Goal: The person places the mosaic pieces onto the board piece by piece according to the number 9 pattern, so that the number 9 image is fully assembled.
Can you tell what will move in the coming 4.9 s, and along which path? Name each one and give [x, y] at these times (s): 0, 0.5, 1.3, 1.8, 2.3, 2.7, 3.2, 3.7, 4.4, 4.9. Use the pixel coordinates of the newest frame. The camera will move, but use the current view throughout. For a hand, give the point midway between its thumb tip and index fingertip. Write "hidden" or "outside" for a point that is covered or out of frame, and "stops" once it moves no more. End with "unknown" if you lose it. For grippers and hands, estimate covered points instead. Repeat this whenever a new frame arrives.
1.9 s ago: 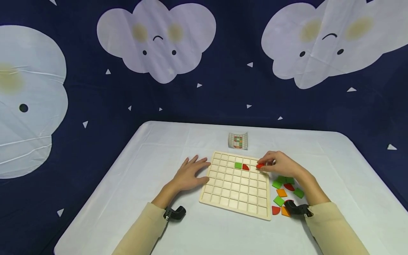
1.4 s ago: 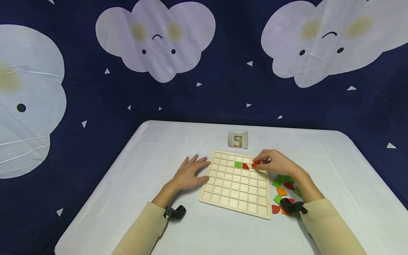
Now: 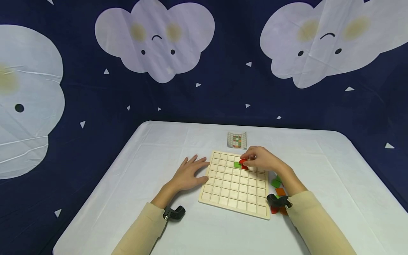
red quarter-circle mosaic piece: [242, 161] [238, 162] [232, 162] stops
right hand: [243, 162] [238, 162] [231, 163] [229, 164] [229, 165] [229, 165] [235, 163] [245, 164] [258, 166] [267, 171]

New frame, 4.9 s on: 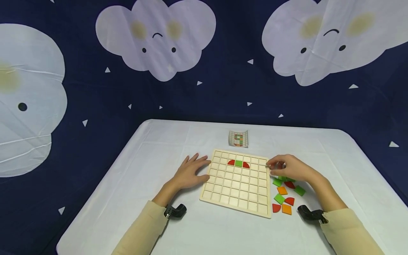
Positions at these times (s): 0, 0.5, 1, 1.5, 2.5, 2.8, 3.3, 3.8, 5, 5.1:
green square mosaic piece: [282, 178] [282, 178] [282, 178] [282, 176] [280, 175] [277, 174] [268, 171] [264, 169] [254, 166] [254, 167]
right hand: [269, 170] [276, 172] [280, 177] [279, 177] [280, 176] [277, 175] [269, 172] [263, 171] [254, 168] [253, 167]

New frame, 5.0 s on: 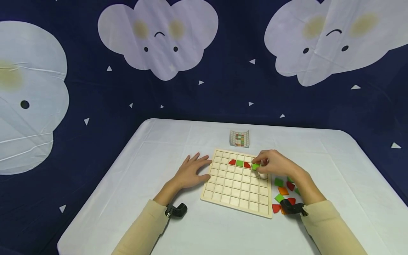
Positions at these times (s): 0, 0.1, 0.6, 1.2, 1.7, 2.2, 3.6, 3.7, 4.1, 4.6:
green square mosaic piece: [256, 166] [255, 167] [251, 166] [245, 166] [240, 165] [236, 167] [230, 167] stops
right hand: [255, 168] [255, 167] [251, 167] [245, 166] [240, 166] [234, 167] [230, 168] [230, 169] [231, 169] [237, 169]

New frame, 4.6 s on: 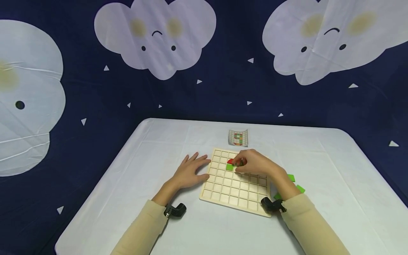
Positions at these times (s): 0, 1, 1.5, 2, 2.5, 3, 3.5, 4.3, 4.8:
right hand: [235, 168] [253, 169] [258, 172] [263, 174] [271, 178] [277, 182] [285, 184] stops

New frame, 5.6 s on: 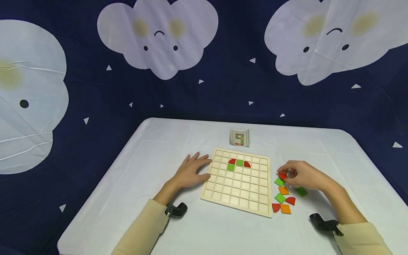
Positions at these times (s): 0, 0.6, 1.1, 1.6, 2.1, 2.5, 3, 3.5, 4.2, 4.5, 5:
red quarter-circle mosaic piece: [282, 176] [271, 174] [261, 172] [257, 172] [252, 172] [246, 172] [239, 171] [234, 172] [230, 174] stops
right hand: [282, 178] [270, 176] [261, 174] [255, 174] [250, 173] [245, 173] [238, 173] [233, 174] [228, 176] stops

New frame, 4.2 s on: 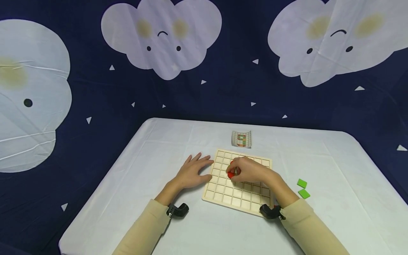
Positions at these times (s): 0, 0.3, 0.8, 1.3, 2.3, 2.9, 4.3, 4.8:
right hand: [230, 177] [230, 176] [231, 177] [239, 171] [262, 176] [272, 179] [279, 182] [278, 181]

